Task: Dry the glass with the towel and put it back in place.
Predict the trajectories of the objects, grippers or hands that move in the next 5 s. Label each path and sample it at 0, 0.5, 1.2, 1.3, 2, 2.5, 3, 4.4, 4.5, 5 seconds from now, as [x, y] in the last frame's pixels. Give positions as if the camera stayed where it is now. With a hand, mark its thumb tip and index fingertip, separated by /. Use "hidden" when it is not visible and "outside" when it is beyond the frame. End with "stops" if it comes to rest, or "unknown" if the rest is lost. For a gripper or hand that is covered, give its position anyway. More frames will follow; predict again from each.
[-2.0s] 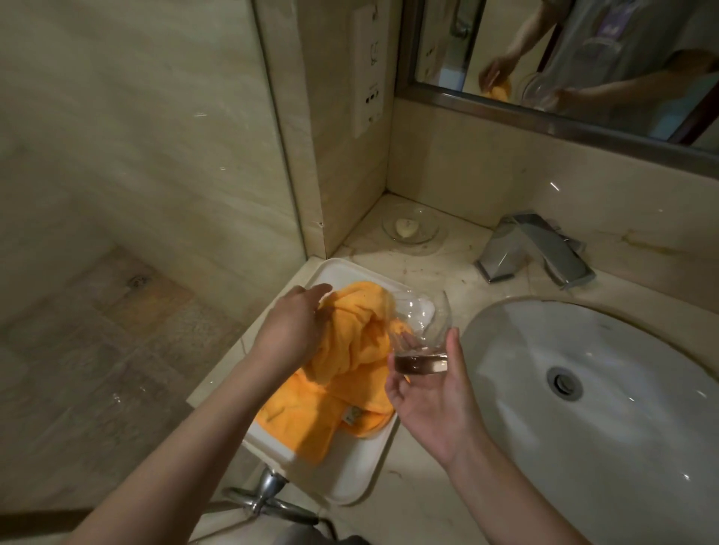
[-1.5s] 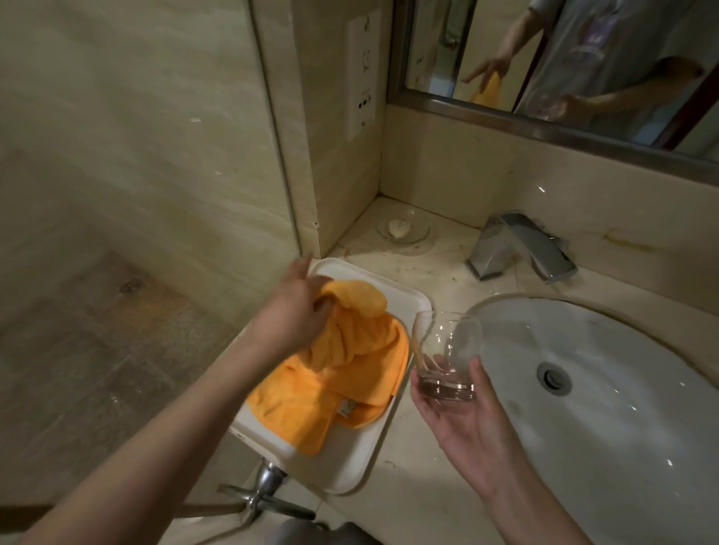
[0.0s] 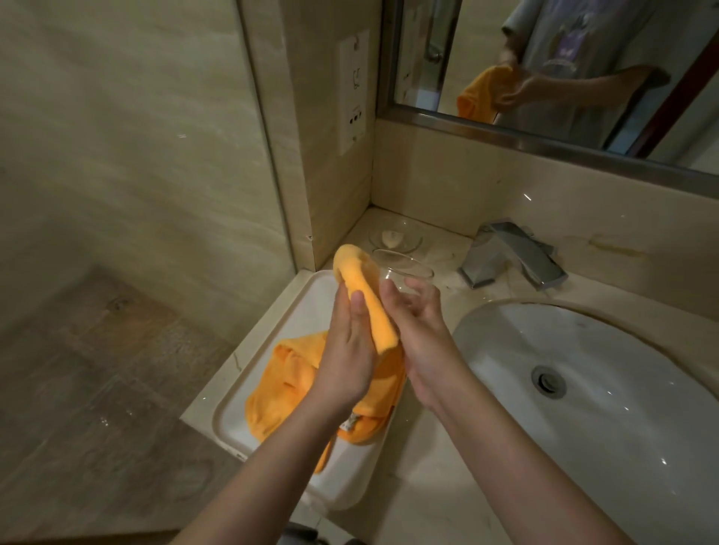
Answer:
orange towel: [365, 337] [344, 375] [346, 370] [347, 368] [335, 369] [348, 372] [353, 359] [345, 373] [344, 371] [335, 371]
clear drinking glass: [399, 290] [367, 315] [374, 317] [376, 312] [385, 347] [393, 324] [401, 328] [384, 334] [381, 335] [372, 336]
left hand: [359, 283]/[382, 272] [337, 283]/[381, 303] [330, 268]/[385, 297] [327, 268]/[381, 289] [376, 294]/[392, 297] [371, 316]/[374, 320] [375, 295]/[387, 300] [367, 300]/[379, 301] [368, 300]/[378, 306] [347, 304]/[356, 317]
right hand: [381, 286]/[394, 272] [359, 294]/[360, 281] [363, 291]/[358, 282] [369, 276]/[367, 270] [363, 321]/[356, 292] [378, 320]/[397, 280] [404, 279]/[373, 313] [372, 358]/[370, 317] [365, 384]/[364, 311] [357, 369]/[375, 302]

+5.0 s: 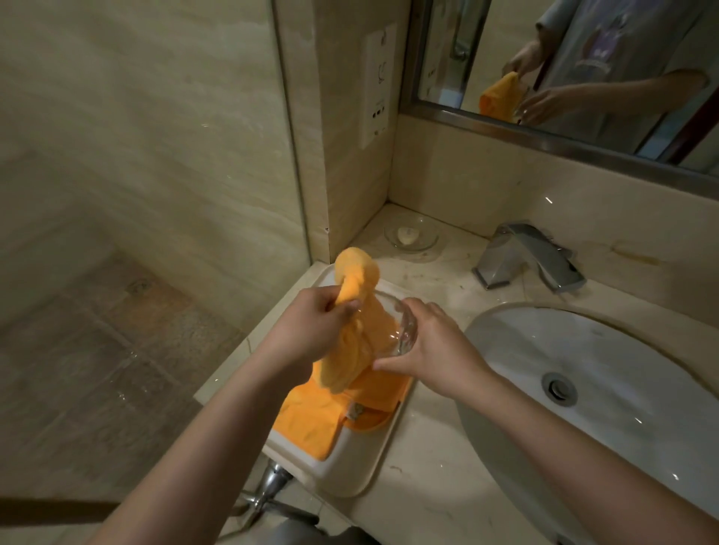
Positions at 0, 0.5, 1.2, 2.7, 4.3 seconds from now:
orange towel: [346, 360] [343, 361] [354, 382] [346, 378] [330, 392]
clear drinking glass: [384, 328] [395, 344] [367, 323] [355, 315] [324, 307]
left hand: [361, 295]/[369, 309] [353, 326]/[366, 326] [349, 314]/[390, 327] [345, 300]/[369, 305] [321, 315]/[335, 308]
right hand: [367, 360]/[388, 296] [380, 341]/[379, 349] [339, 357]/[357, 321] [331, 345]/[354, 280] [294, 353]/[316, 259]

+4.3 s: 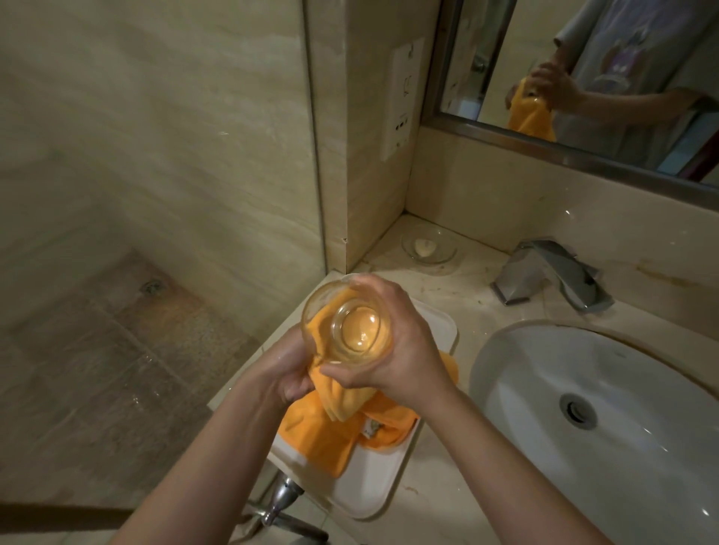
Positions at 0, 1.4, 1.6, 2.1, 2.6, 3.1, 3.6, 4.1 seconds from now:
orange towel: [343, 405] [360, 380] [344, 351] stops
clear drinking glass: [349, 324] [466, 343] [505, 368] [682, 491] outside outside hidden hidden
left hand: [340, 328]/[353, 321] [360, 331]/[333, 314] [482, 416]/[466, 295] outside/[708, 455] outside outside unknown
right hand: [318, 370]/[342, 274] [432, 341]/[484, 309] [469, 370]/[518, 336] [643, 515]/outside outside unknown

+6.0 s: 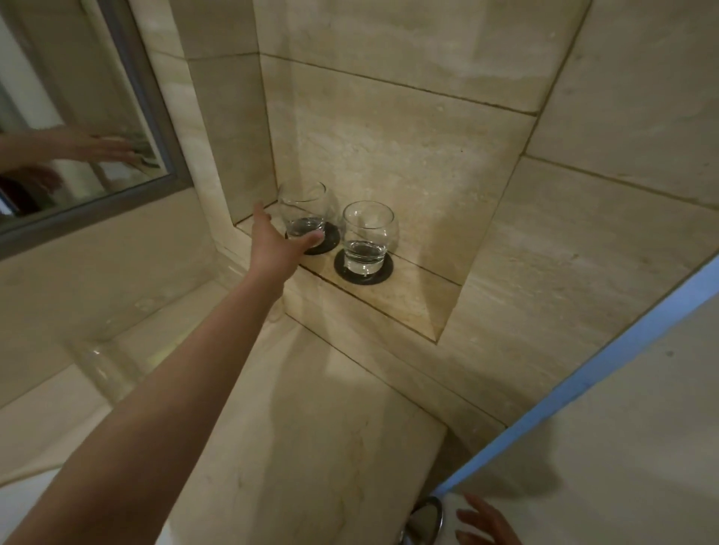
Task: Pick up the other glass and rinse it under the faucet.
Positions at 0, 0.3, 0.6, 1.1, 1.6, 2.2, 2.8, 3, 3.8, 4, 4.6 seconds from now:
clear drinking glass: [306, 214] [287, 242] [264, 278] [208, 364] outside outside outside outside outside outside outside

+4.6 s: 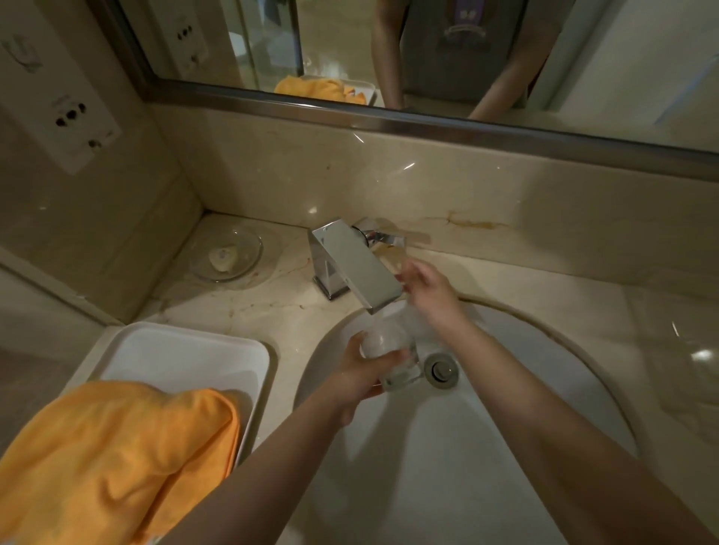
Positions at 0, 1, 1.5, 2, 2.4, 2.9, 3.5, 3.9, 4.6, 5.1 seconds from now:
clear drinking glass: [391, 355] [375, 359] [376, 355] [382, 355] [396, 359] [372, 363] [381, 366] [384, 358] [394, 354] [395, 340]
left hand: [411, 353]/[382, 330] [355, 308]/[383, 329] [355, 300]/[385, 317] [363, 306]/[397, 327] [394, 320]/[380, 330] [359, 316]/[385, 341] [365, 313]/[402, 342] [361, 312]/[382, 324] [396, 302]/[401, 326] [401, 339]/[394, 337]
right hand: [403, 264]/[396, 263] [371, 340]/[378, 338] [381, 328]/[375, 331] [384, 333]/[396, 322] [400, 327]/[396, 328] [391, 335]/[367, 358] [395, 330]/[360, 362] [370, 336]/[394, 329] [398, 326]/[396, 332] [401, 305]/[405, 322]

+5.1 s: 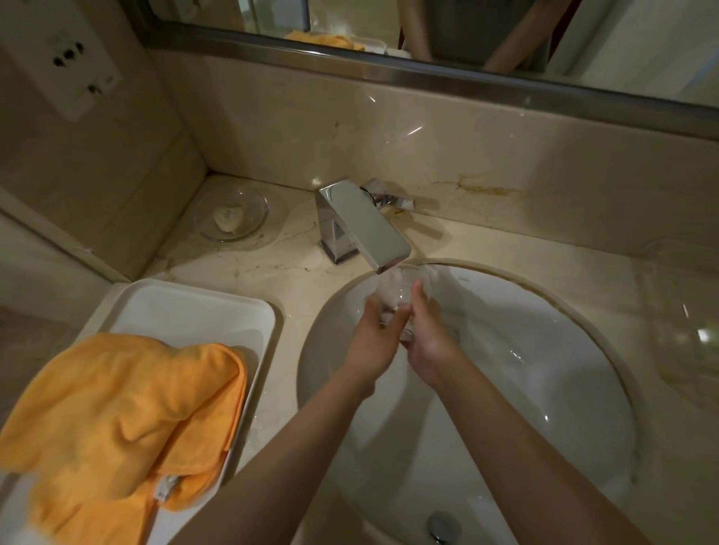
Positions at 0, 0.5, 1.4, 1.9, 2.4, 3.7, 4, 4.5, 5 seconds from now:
clear drinking glass: [400, 303] [403, 306] [390, 318] [397, 308] [398, 328] [391, 315] [381, 327] [390, 324] [384, 311]
left hand: [406, 303]/[399, 301] [388, 273]/[412, 297] [381, 264]/[410, 292] [411, 282]/[389, 289] [377, 319]/[396, 313] [369, 278]/[387, 286] [366, 315]/[384, 321] [369, 333]/[394, 337] [381, 284]/[401, 308]
right hand: [408, 267]/[410, 288] [384, 287]/[381, 294] [394, 287]/[383, 297] [412, 283]/[384, 295] [400, 290]/[382, 302] [403, 288]/[398, 295] [382, 299]/[381, 277] [373, 318]/[380, 314] [366, 337]/[374, 301]

